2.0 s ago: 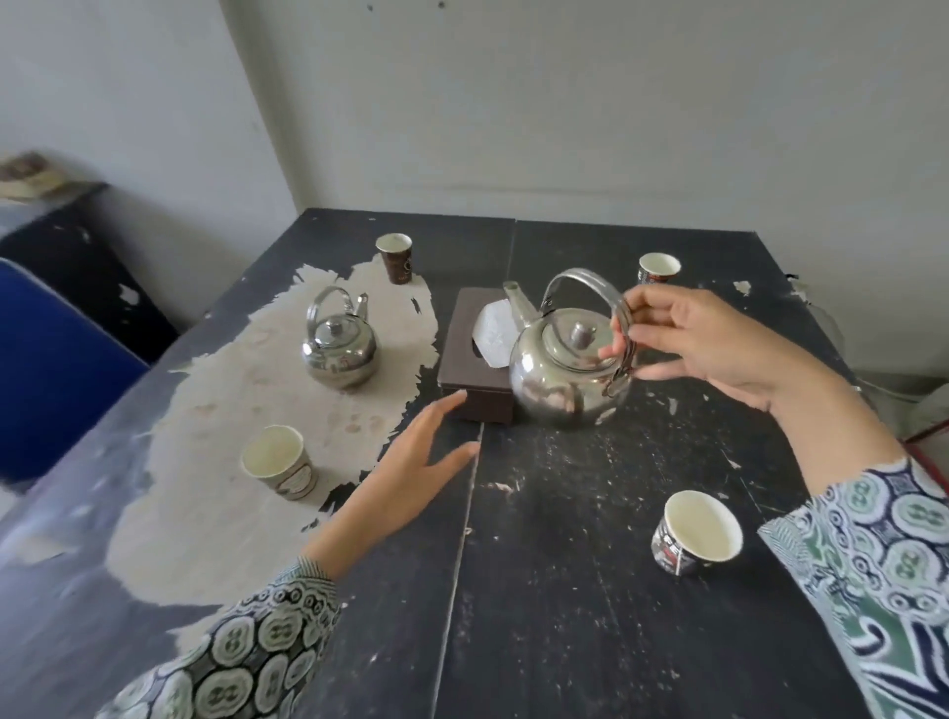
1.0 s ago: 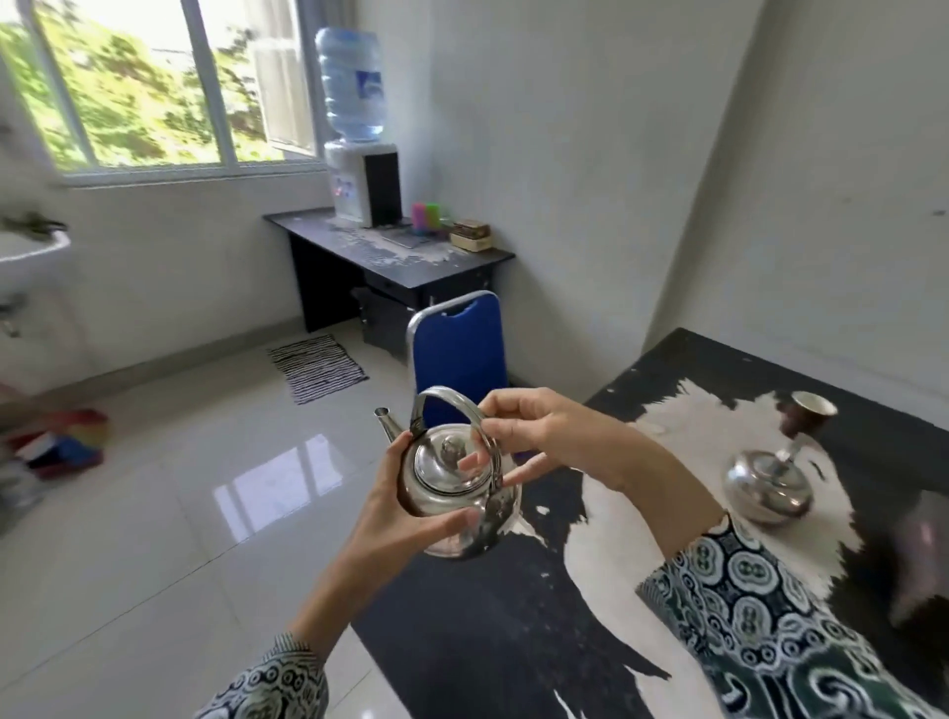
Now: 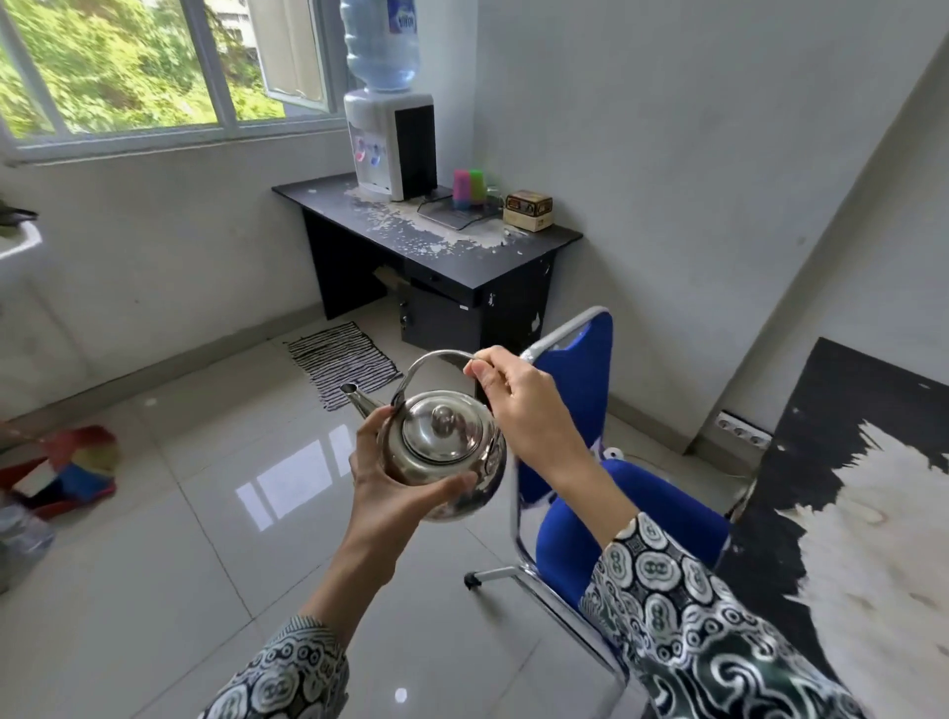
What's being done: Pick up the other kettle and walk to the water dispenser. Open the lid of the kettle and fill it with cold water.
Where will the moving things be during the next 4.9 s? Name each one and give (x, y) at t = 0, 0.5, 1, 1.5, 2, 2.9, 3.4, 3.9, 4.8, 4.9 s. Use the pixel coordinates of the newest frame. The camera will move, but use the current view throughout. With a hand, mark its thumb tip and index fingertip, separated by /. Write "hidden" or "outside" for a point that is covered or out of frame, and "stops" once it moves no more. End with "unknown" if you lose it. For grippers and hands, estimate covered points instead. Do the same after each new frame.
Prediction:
steel kettle: (443, 457) (324, 341) (330, 252) (325, 208) (338, 188) (358, 180) (358, 179) (361, 191) (355, 183) (356, 184)
steel kettle lid: (442, 428) (324, 321) (328, 239) (323, 197) (338, 180) (359, 174) (357, 175) (360, 184) (359, 176) (366, 177)
left hand: (472, 485)/(404, 400) (345, 363)/(304, 308) (348, 261)/(316, 236) (336, 213)/(309, 191) (336, 173)/(337, 170) (359, 169)/(362, 168) (362, 177)/(363, 171) (359, 189)/(365, 176) stops
right hand: (467, 357)/(463, 373) (351, 275)/(354, 298) (326, 219)/(335, 227) (318, 181)/(325, 188) (338, 170)/(341, 175) (363, 169)/(363, 171) (369, 173)/(369, 172) (377, 192)/(374, 191) (360, 170)/(363, 180) (368, 174)/(366, 177)

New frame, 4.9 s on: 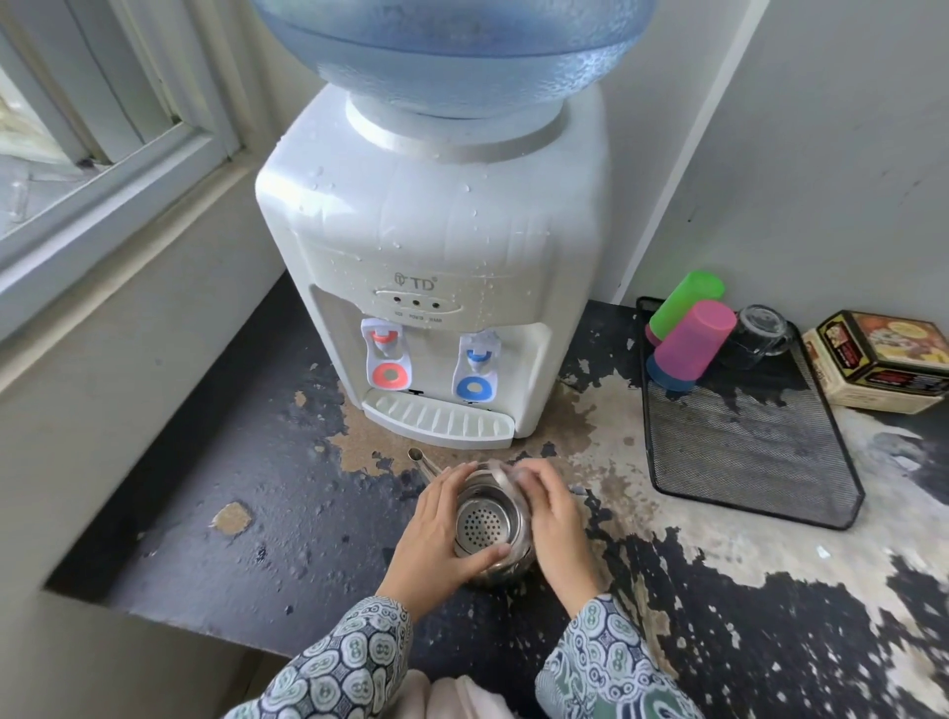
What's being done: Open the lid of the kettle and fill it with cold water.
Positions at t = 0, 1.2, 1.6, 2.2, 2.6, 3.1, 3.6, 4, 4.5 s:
steel kettle: (485, 531) (485, 528) (474, 535) (450, 538) (451, 509) (465, 439) (461, 419) (454, 423) (457, 429)
steel kettle lid: (512, 486) (585, 518) stops
left hand: (516, 548)/(478, 463) (497, 578)/(474, 460) (461, 572)/(451, 498) (500, 600)/(396, 515) (470, 567)/(415, 466) (483, 495)/(442, 385) (475, 464)/(445, 368) (479, 475)/(452, 374) (480, 475)/(453, 375)
right hand: (516, 474)/(503, 483) (508, 479)/(497, 459) (511, 482)/(497, 473) (491, 536)/(499, 530) (486, 504)/(484, 494) (489, 436)/(501, 439) (503, 387)/(515, 383) (487, 395)/(492, 410) (494, 403)/(490, 423)

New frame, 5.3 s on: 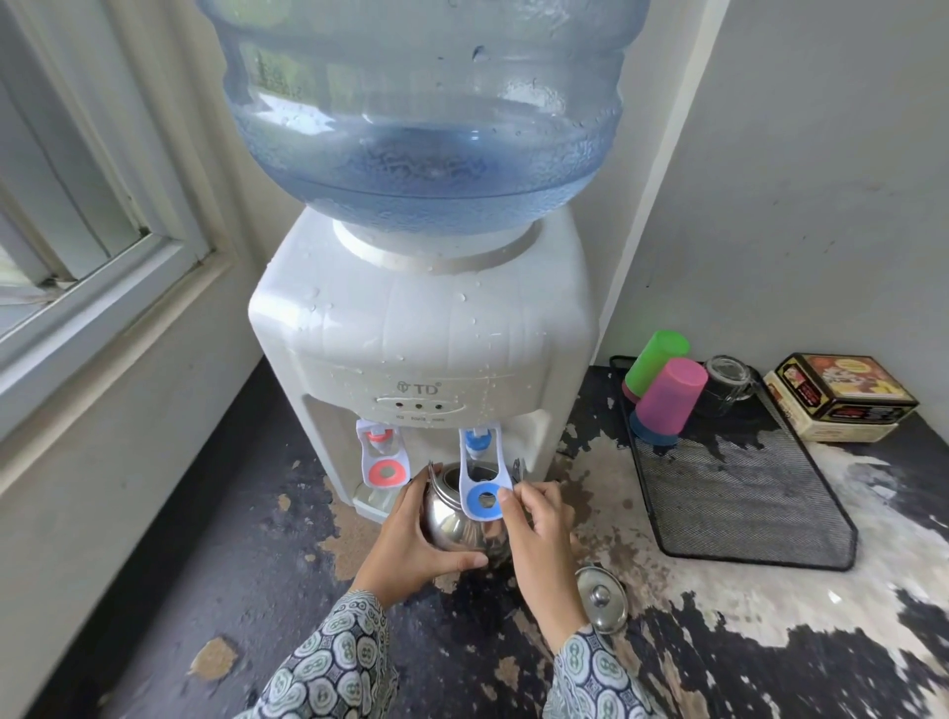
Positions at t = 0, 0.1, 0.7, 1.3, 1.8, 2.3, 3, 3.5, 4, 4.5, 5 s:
steel kettle: (463, 520) (463, 521) (463, 520) (462, 520) (462, 519) (461, 519) (462, 520) (467, 525) (470, 526) (474, 552) (468, 602)
blue dispenser tap lever: (485, 498) (485, 499) (486, 499) (486, 499) (485, 498) (487, 498) (485, 496) (473, 475) stops
left hand: (492, 564)/(443, 464) (492, 564)/(443, 464) (491, 567)/(445, 464) (491, 567)/(444, 461) (492, 567)/(447, 462) (492, 567)/(444, 461) (492, 569)/(445, 462) (496, 576)/(454, 470) (493, 585)/(450, 477) (498, 628)/(441, 518) (491, 674)/(435, 562)
right hand: (500, 491)/(503, 527) (498, 492)/(502, 528) (503, 494)/(503, 530) (506, 496)/(500, 529) (498, 500)/(495, 511) (499, 508)/(494, 514) (492, 498)/(498, 512) (480, 481)/(497, 509) (501, 493)/(530, 480) (505, 547)/(516, 529) (543, 583)/(538, 576)

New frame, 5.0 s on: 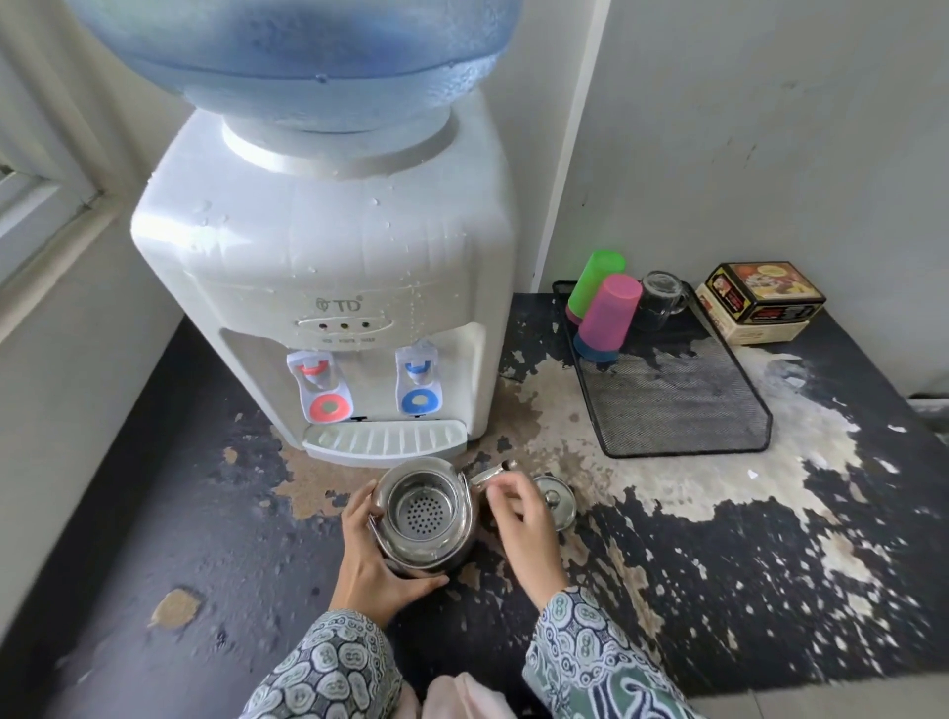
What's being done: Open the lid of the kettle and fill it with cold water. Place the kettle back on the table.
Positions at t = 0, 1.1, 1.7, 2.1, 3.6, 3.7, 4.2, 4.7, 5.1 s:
steel kettle: (424, 517) (415, 525) (413, 526) (410, 525) (426, 536) (431, 553) outside outside outside
steel kettle lid: (553, 503) (424, 486) (415, 508) (411, 506) (426, 517) (431, 538) outside outside hidden
left hand: (451, 575)/(387, 485) (447, 584)/(392, 474) (445, 584)/(387, 477) (445, 583)/(387, 478) (401, 501)/(392, 517) (407, 516)/(394, 539) outside outside unknown
right hand: (494, 491)/(489, 486) (415, 500)/(430, 481) (408, 515)/(419, 495) (405, 512)/(415, 487) (444, 479)/(450, 485) (451, 492)/(458, 500) (625, 708)/(633, 700) outside outside

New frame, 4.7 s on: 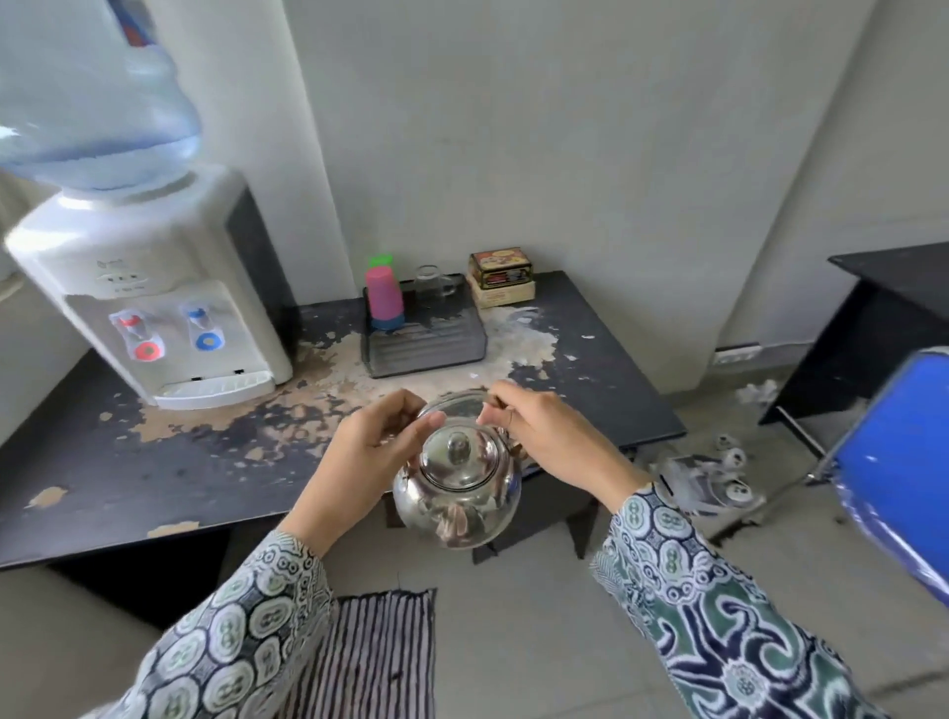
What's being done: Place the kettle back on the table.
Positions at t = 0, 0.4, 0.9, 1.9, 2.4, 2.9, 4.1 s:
steel kettle: (457, 482) (822, 501) outside outside outside outside outside
steel kettle lid: (458, 452) (822, 467) outside outside outside outside outside
left hand: (441, 418)/(432, 436) (835, 422)/(808, 435) outside outside outside outside outside
right hand: (480, 412)/(491, 423) (841, 433)/(850, 445) outside outside outside outside outside

